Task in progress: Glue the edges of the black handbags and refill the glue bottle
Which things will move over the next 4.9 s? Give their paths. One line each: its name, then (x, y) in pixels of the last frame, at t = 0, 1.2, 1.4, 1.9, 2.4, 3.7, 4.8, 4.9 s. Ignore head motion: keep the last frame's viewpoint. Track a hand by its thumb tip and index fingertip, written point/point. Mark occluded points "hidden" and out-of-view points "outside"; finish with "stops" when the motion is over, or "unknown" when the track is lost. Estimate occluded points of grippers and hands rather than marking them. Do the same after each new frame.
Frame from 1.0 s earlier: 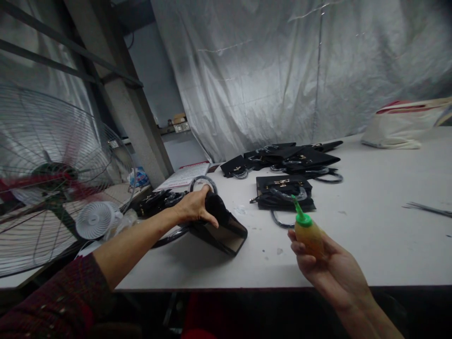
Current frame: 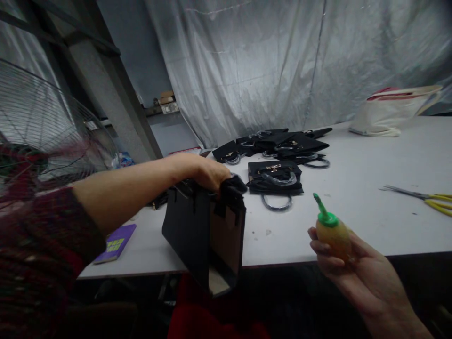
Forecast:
black handbag with beige lining: (203, 232) (221, 256) (220, 257) (221, 259) (220, 259) (220, 261) stops
amber glue bottle with green nozzle: (333, 235) (313, 251) (310, 250) (304, 255) (308, 249) (297, 268) (299, 252) (304, 250)
left hand: (216, 195)/(220, 198) (257, 233)/(251, 222) stops
right hand: (334, 235)/(325, 220) (311, 250)/(319, 245) (306, 253)/(314, 248) (303, 260)/(299, 251) (310, 252)/(310, 248) (301, 271)/(294, 263) (301, 255)/(299, 247) (305, 252)/(304, 245)

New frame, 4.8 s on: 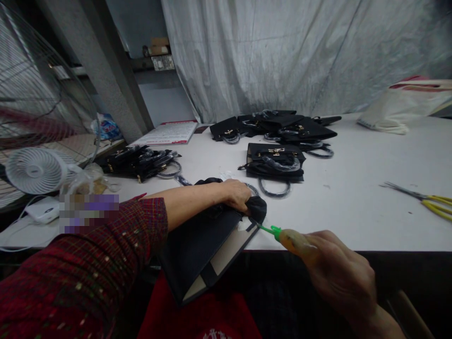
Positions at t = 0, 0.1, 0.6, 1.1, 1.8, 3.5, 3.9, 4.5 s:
amber glue bottle with green nozzle: (297, 244) (303, 242) (299, 244) (296, 247) (290, 266) (279, 281) (274, 290) (269, 292)
right hand: (298, 247)/(298, 239) (303, 244)/(304, 238) (302, 244)/(301, 237) (302, 249)/(299, 243) (296, 261)/(293, 257) (285, 296)/(281, 288) (286, 298)/(276, 290) unknown

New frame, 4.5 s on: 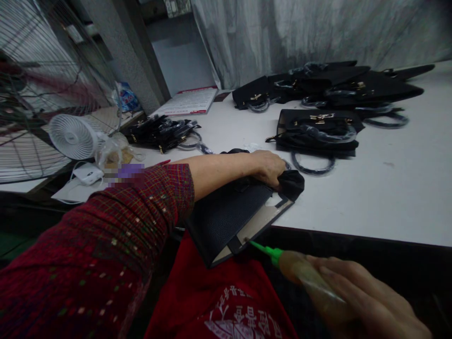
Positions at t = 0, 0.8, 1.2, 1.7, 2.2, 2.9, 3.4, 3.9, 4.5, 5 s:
black handbag with beige lining: (234, 211) (234, 211) (234, 210) (237, 170) (232, 165) (237, 168) stops
amber glue bottle with green nozzle: (306, 271) (297, 271) (296, 277) (430, 286) (374, 229) (314, 185) (315, 184) (316, 182) (312, 190) (315, 191)
left hand: (280, 192)/(276, 181) (281, 191)/(275, 181) (280, 191)/(275, 182) (276, 133)/(267, 124) (255, 145)/(248, 143) (259, 146)/(252, 143) (257, 147)/(251, 146) (257, 150)/(252, 148) stops

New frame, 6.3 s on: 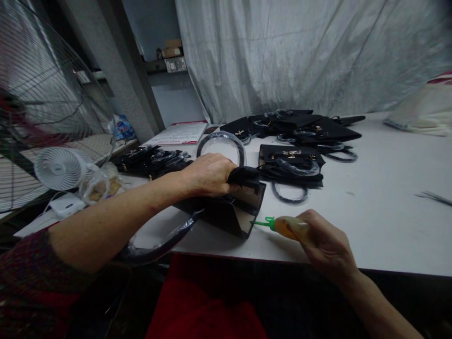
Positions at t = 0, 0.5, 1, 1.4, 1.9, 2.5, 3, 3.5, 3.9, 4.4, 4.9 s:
black handbag with beige lining: (222, 206) (220, 208) (220, 210) (215, 218) (213, 227) (209, 236) (210, 238) (207, 240) stops
amber glue bottle with green nozzle: (291, 228) (289, 228) (291, 227) (294, 227) (286, 238) (290, 237) (293, 250) (292, 248) (294, 242) (291, 250) (291, 251)
left hand: (239, 188)/(231, 184) (236, 193)/(229, 192) (232, 198)/(227, 198) (225, 204)/(222, 206) (216, 216)/(218, 221) (206, 237)/(219, 243) (202, 242)/(210, 247) (199, 245)/(208, 247) stops
right hand: (297, 230)/(293, 231) (294, 230)/(292, 233) (294, 223)/(293, 225) (296, 227)/(294, 227) (297, 242)/(289, 241) (299, 239)/(293, 239) (294, 246)/(289, 245) (295, 243)/(292, 246) (299, 242)/(295, 243) (293, 245)/(291, 247) (293, 247)/(288, 246)

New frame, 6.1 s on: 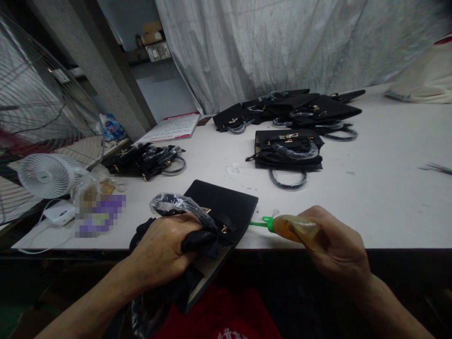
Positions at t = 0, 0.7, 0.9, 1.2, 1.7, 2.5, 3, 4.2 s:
amber glue bottle with green nozzle: (295, 229) (286, 234) (287, 232) (287, 230) (289, 234) (285, 248) (286, 251) (294, 252)
left hand: (189, 244)/(197, 249) (191, 243)/(198, 246) (192, 241)/(199, 246) (192, 242)/(198, 246) (192, 242)/(199, 246) (193, 244)/(203, 244) (195, 241)/(204, 245) (199, 240)/(206, 241)
right hand: (294, 230)/(293, 228) (292, 236)/(286, 231) (290, 235)/(284, 230) (293, 233)/(284, 228) (292, 233)/(285, 228) (289, 252)/(281, 243) (291, 257)/(282, 247) (295, 261)/(290, 249)

